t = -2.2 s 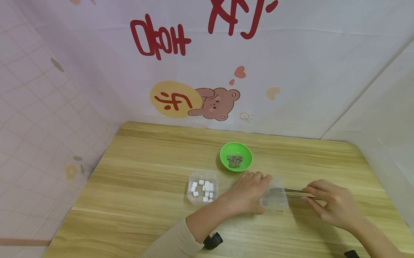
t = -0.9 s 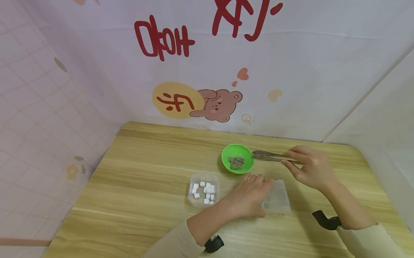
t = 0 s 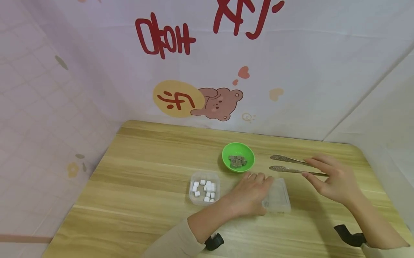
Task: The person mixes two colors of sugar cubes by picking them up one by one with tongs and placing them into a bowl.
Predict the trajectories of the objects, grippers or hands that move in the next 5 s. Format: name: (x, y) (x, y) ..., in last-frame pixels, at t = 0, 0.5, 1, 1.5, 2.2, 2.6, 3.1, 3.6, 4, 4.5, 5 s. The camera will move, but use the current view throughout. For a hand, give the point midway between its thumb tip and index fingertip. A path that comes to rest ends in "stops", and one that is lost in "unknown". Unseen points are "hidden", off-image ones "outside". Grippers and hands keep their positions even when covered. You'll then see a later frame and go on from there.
metal tongs: (301, 167) (321, 179) (318, 194) (301, 199) (296, 201) (298, 200) (319, 195) (324, 182) (304, 164) (273, 154) (265, 156)
clear plastic container, nearly empty: (276, 195) (276, 195) (276, 196) (276, 195) (275, 196) (276, 195) (276, 195) (275, 195) (280, 193) (284, 196) (283, 195)
brown sugar cube: (266, 203) (266, 203) (266, 203) (266, 203) (267, 201) (268, 199) (286, 190) (289, 175) (270, 159) (245, 154) (240, 157)
right hand: (306, 168) (328, 183) (322, 198) (305, 203) (298, 205) (303, 204) (324, 200) (332, 186) (308, 167) (277, 156) (268, 157)

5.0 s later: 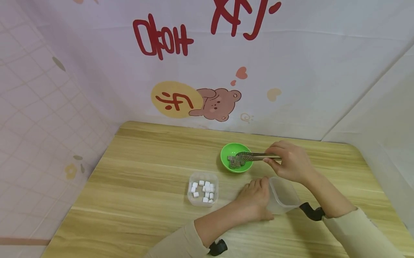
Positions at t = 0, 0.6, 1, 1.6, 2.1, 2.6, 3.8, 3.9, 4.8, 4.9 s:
metal tongs: (263, 156) (265, 158) (266, 158) (285, 156) (301, 163) (304, 175) (292, 185) (292, 185) (286, 186) (281, 186)
clear plastic container of white sugar cubes: (203, 188) (203, 188) (203, 188) (203, 188) (203, 188) (203, 188) (203, 189) (203, 188) (210, 189) (211, 190)
left hand: (270, 202) (269, 206) (270, 205) (270, 204) (268, 204) (241, 197) (196, 192) (196, 193) (204, 190) (205, 190)
right hand: (267, 158) (266, 161) (268, 160) (287, 157) (303, 166) (308, 178) (297, 187) (297, 187) (289, 188) (286, 188)

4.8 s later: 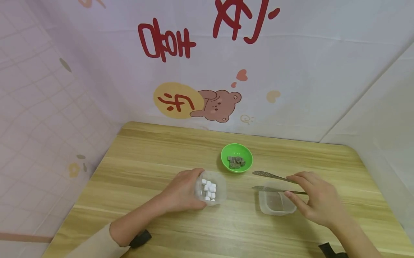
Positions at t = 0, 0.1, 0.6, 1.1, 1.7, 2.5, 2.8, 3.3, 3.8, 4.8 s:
metal tongs: (285, 185) (281, 185) (268, 186) (253, 188) (249, 186) (248, 188) (246, 190) (246, 190) (250, 189) (263, 156)
white sugar cube: hidden hidden hidden hidden hidden hidden (220, 191) (220, 191) (221, 189) (234, 154)
left hand: (205, 189) (206, 189) (217, 189) (220, 189) (217, 188) (212, 187) (213, 188) stops
right hand: (288, 187) (285, 187) (272, 188) (255, 190) (250, 188) (250, 189) (249, 190) (248, 192) (253, 191) (264, 159)

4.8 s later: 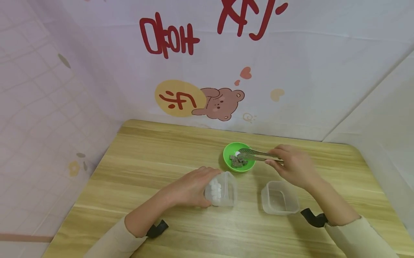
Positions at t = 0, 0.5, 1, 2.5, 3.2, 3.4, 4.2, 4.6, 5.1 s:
metal tongs: (267, 156) (269, 159) (276, 164) (241, 184) (240, 183) (239, 183) (249, 184) (269, 178) (269, 161)
white sugar cube: hidden hidden hidden hidden hidden (213, 182) (221, 183) (239, 174) (240, 156)
right hand: (267, 159) (271, 160) (281, 167) (241, 186) (238, 185) (238, 185) (251, 187) (274, 181) (271, 165)

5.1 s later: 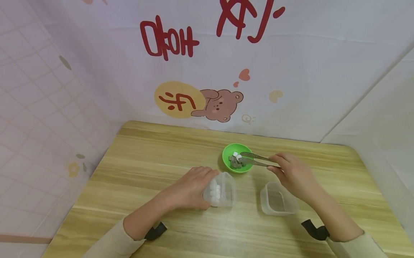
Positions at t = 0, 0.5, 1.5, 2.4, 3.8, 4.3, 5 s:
metal tongs: (267, 161) (266, 163) (262, 179) (242, 191) (259, 183) (266, 162) (266, 168)
white sugar cube: (239, 157) (230, 161) stops
white sugar cube: hidden hidden hidden (215, 192) (229, 182) (237, 157) (234, 160)
right hand: (270, 165) (268, 165) (266, 182) (244, 194) (263, 186) (269, 166) (270, 171)

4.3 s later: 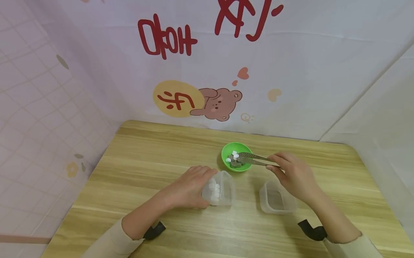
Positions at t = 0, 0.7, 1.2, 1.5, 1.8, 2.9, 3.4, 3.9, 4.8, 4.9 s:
metal tongs: (265, 161) (265, 166) (259, 178) (253, 182) (245, 185) (239, 186) (243, 186) (257, 181) (265, 160) (265, 161)
white sugar cube: hidden hidden hidden hidden hidden (214, 185) (216, 185) (228, 177) (239, 167) (239, 167)
right hand: (268, 164) (268, 170) (262, 182) (256, 186) (248, 187) (240, 187) (245, 188) (261, 184) (266, 163) (267, 164)

